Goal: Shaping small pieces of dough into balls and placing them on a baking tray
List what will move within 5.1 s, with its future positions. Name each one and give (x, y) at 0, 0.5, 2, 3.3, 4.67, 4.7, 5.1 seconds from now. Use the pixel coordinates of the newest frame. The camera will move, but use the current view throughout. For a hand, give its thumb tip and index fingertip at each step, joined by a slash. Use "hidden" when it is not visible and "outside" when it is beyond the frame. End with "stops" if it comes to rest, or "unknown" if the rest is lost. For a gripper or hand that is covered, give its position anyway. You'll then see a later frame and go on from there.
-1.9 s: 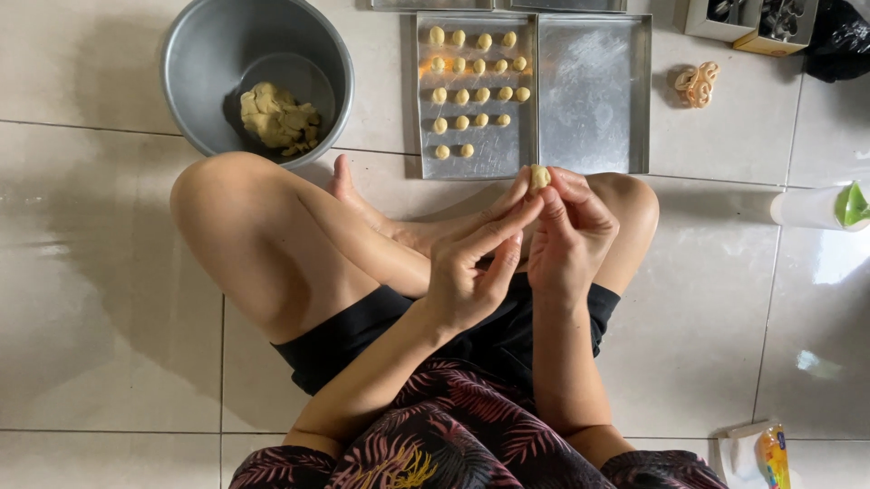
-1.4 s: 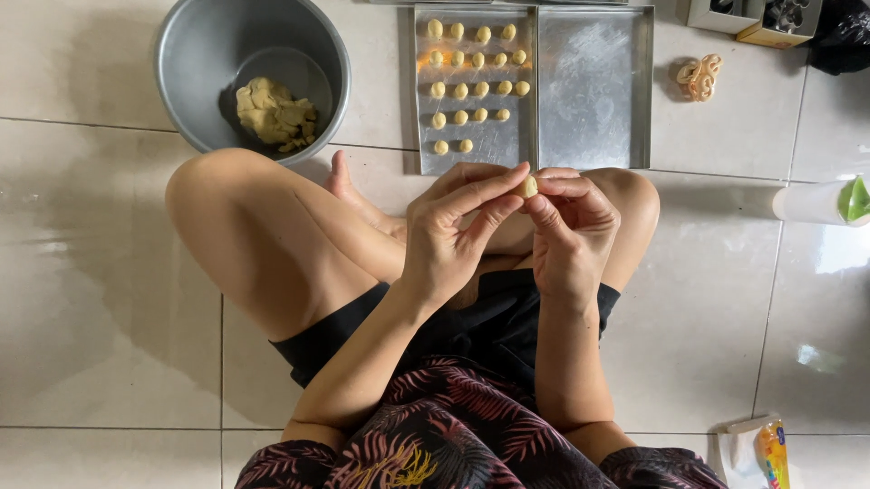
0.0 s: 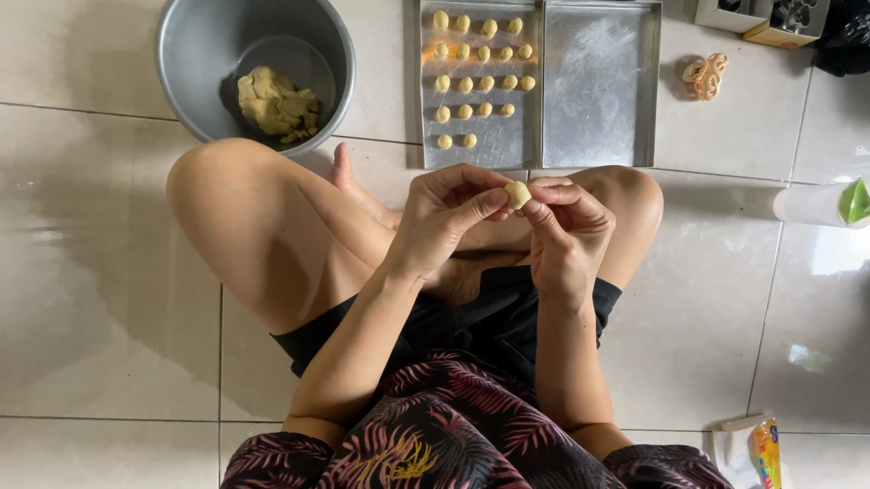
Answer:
small yellow dough ball: (517, 194) (523, 191) hidden (425, 183) (469, 202) (473, 203) (537, 152)
left hand: (513, 192)/(510, 183) (517, 199)/(510, 191) (506, 180)/(507, 169) (439, 188)/(440, 177) (394, 121)/(491, 76) (397, 121)/(496, 77) (355, 113)/(445, 63)
right hand: (523, 200)/(531, 190) (527, 195)/(537, 193) (497, 195)/(513, 180) (576, 88)/(580, 90) (479, 231)/(466, 194) (483, 227)/(469, 191) (530, 159)/(546, 130)

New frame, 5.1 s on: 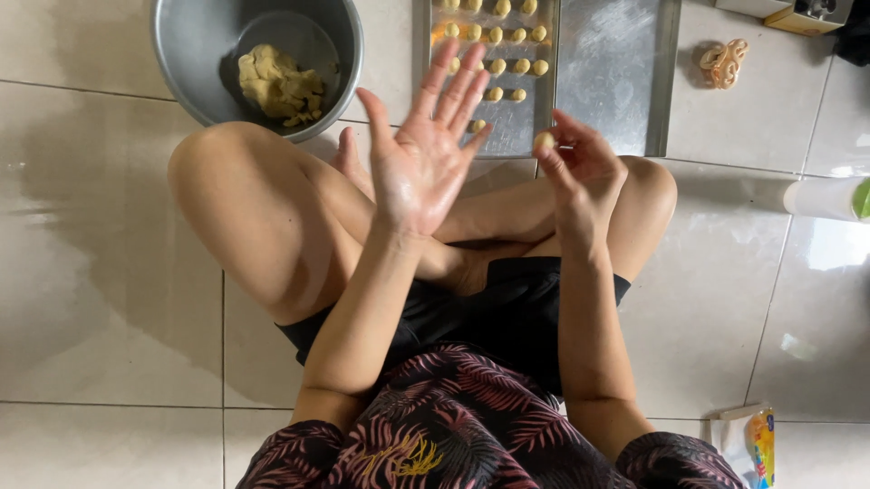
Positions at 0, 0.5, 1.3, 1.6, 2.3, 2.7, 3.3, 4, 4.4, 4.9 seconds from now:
small yellow dough ball: (544, 141) (509, 124) (501, 135) stops
small yellow dough ball: hidden hidden hidden hidden hidden hidden (521, 183) (537, 217) (529, 223) (529, 229)
left hand: (353, 95)/(450, 43) (199, 77)/outside (270, 79)/(272, 29) (301, 105)/(316, 50) (301, 94)/(310, 75) (276, 66)/(289, 60) (464, 163)/(478, 135) (539, 229)/(533, 204) (525, 225)/(520, 212) (529, 234)/(524, 218)
right hand: (535, 148)/(553, 117) (507, 129)/(506, 118) (348, 66)/(332, 41) (334, 73)/(325, 66) (317, 79)/(317, 76) (324, 108)/(327, 103) (515, 189)/(529, 177) (536, 222)/(559, 220) (534, 228)/(543, 221) (531, 230)/(538, 235)

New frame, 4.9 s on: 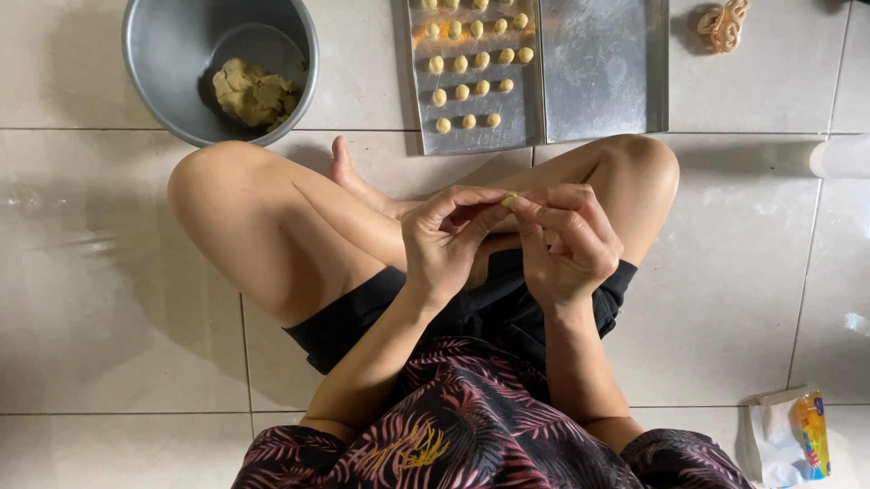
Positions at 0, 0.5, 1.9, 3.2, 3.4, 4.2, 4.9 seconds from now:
small yellow dough ball: (510, 201) (496, 183) (509, 190) (503, 186) (522, 188) (507, 191) (499, 206)
left hand: (511, 206)/(503, 191) (495, 194)/(488, 186) (511, 202)/(503, 195) (502, 193)/(499, 170) (506, 201)/(504, 163) (503, 198)/(493, 177) (439, 164)/(508, 132)
right hand: (513, 202)/(518, 206) (503, 218)/(499, 204) (510, 196)/(518, 198) (503, 201)/(515, 185) (526, 195)/(531, 182) (501, 204)/(516, 180) (481, 216)/(502, 192)

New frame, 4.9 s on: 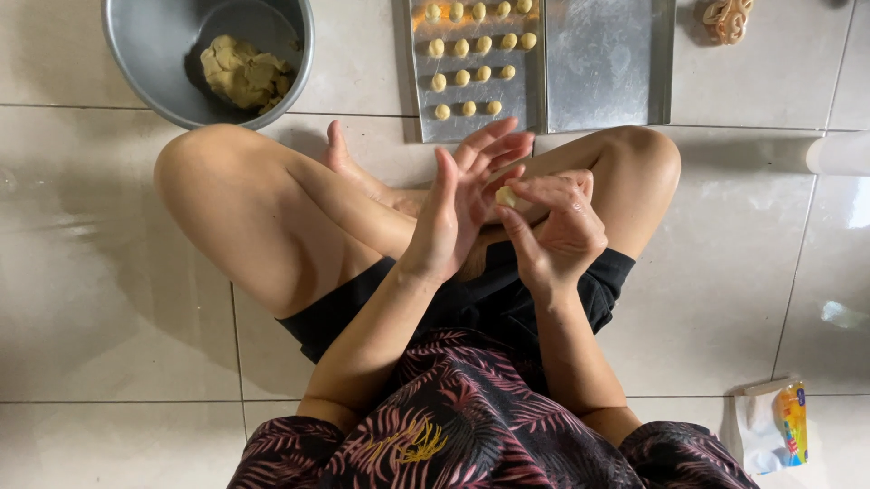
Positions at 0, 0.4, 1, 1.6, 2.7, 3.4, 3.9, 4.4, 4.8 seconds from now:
small yellow dough ball: (506, 197) (496, 200) (493, 197) (490, 194) (573, 75) (524, 115) (509, 83) stops
left hand: (448, 151)/(519, 120) (459, 127)/(557, 92) (451, 126)/(550, 89) (455, 107)/(555, 72) (282, 82)/(360, 25) (150, 64)/outside (237, 93)/(223, 27) (267, 75)/(275, 44) (265, 70)/(277, 53)
right hand: (487, 206)/(510, 182) (468, 245)/(500, 113) (436, 260)/(489, 100) (489, 207)/(497, 181) (571, 80)/(576, 65) (531, 123)/(528, 96) (302, 61)/(285, 47) (288, 44)/(288, 38) (277, 61)/(283, 54)

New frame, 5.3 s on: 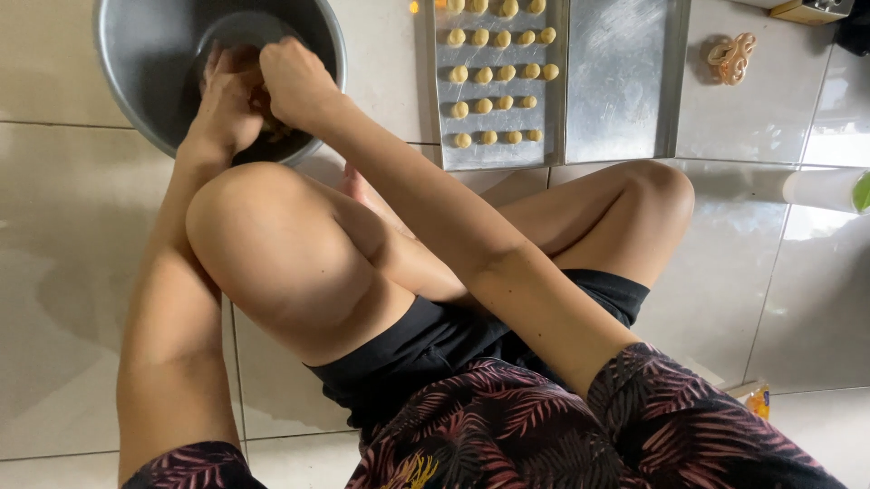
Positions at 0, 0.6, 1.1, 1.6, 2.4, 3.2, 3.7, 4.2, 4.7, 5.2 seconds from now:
small yellow dough ball: hidden (263, 94) (503, 264) (517, 276) (552, 293) (524, 286) (512, 286) (501, 287) (490, 287) (426, 281)
left hand: (259, 105)/(272, 81) (261, 98)/(271, 86) (403, 217)/(419, 184) (515, 281)/(515, 262) (550, 312)/(554, 288) (532, 296)/(526, 276) (522, 281)/(517, 265) (521, 285)/(517, 267) (509, 290)/(499, 277) (452, 293)/(435, 272)
right hand: (278, 103)/(276, 91) (258, 114)/(260, 108) (503, 276)/(509, 258) (502, 300)/(524, 282) (544, 295)/(546, 274) (527, 290)/(533, 282) (504, 295)/(522, 274) (513, 286)/(522, 278) (509, 277)/(515, 289) (550, 141)/(560, 132)

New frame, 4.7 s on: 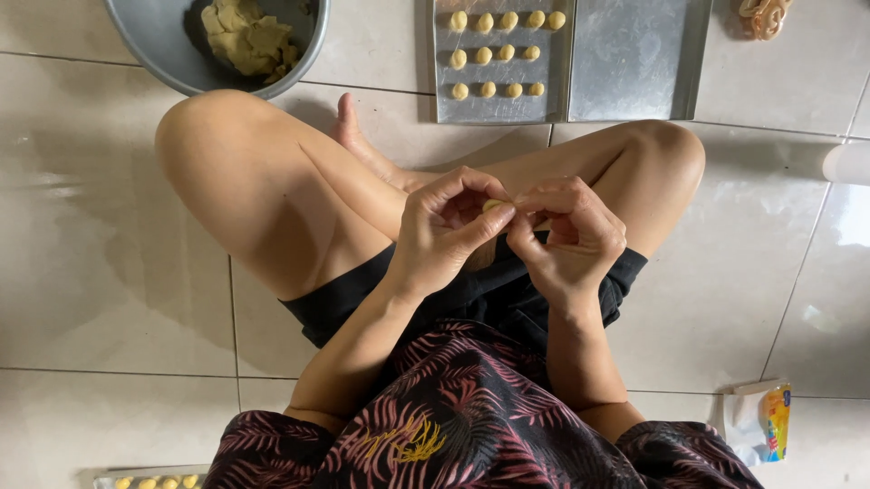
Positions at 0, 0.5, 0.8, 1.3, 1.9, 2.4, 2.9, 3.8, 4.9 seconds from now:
small yellow dough ball: (493, 208) (437, 190) (407, 165) hidden hidden hidden (506, 168) (503, 150) hidden
small scrap of dough: hidden (574, 23) (454, 8) outside stops
left hand: (512, 211)/(503, 199) (453, 204)/(437, 184) (391, 165)/(396, 115) (448, 108)/(539, 81) (449, 167)/(551, 70) (475, 137)/(545, 55) (491, 79)/(586, 42) (475, 61)/(576, 37) (405, 69)/(418, 49)
right hand: (514, 199)/(519, 208) (562, 42)/(571, 26) (373, 42)/outside (480, 196)/(486, 176) (445, 241)/(438, 87) (476, 230)/(485, 70) (611, 222)/(595, 54) (546, 170)/(559, 146) (593, 73)/(596, 54)

